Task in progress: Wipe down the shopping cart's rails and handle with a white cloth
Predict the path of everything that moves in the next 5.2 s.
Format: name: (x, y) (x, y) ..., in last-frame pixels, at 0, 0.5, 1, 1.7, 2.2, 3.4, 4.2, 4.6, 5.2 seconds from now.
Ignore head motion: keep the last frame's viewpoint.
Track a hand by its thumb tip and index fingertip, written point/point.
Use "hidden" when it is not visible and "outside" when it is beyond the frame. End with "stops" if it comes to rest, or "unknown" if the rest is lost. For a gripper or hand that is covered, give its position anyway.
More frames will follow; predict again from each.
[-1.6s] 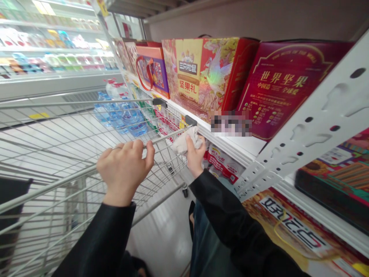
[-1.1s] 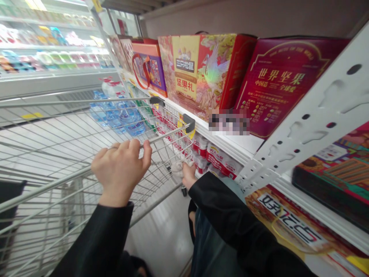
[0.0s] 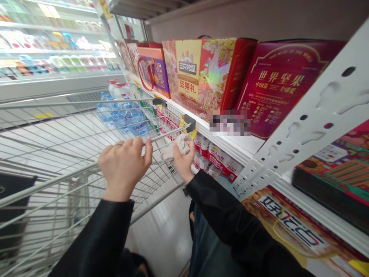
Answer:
white cloth: (176, 147) (180, 168) (174, 148) (172, 155) (176, 161) (174, 171) (170, 170) (169, 165) (180, 165)
right hand: (177, 146)/(183, 147) (183, 160)/(188, 162) (176, 144)/(182, 147) (176, 149)/(182, 152) (181, 157)/(186, 159) (177, 164)/(183, 166) (173, 166)/(178, 166) (173, 156)/(179, 158) (183, 160)/(188, 162)

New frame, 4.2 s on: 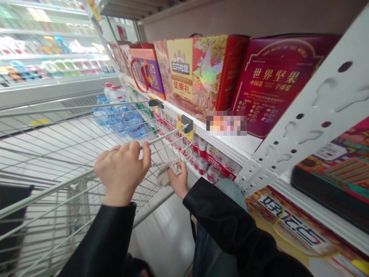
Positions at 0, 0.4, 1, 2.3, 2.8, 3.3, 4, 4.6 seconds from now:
white cloth: (168, 174) (166, 169) (177, 168) (177, 160) (181, 163) (179, 148) (185, 146) (188, 157)
left hand: (144, 147)/(139, 157) (144, 146)/(139, 155) (142, 152)/(137, 162) (142, 150)/(137, 160) (142, 151)/(134, 164) (140, 153)/(133, 165) stops
right hand: (170, 169)/(176, 169) (170, 159)/(176, 161) (181, 163)/(185, 164) (182, 153)/(187, 155) (185, 158)/(190, 159) (183, 144)/(188, 146) (190, 142)/(194, 144) (194, 147)/(198, 151)

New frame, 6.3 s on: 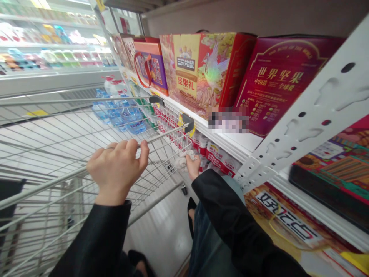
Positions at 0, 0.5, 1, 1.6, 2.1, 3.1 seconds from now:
white cloth: (183, 159) (174, 155) (173, 160) (173, 167) (159, 163) (162, 170)
right hand: (188, 152)/(193, 155) (180, 149)/(185, 152) (177, 151)/(183, 153) (178, 160)/(184, 162) (164, 157)/(171, 157) (166, 168)/(173, 168)

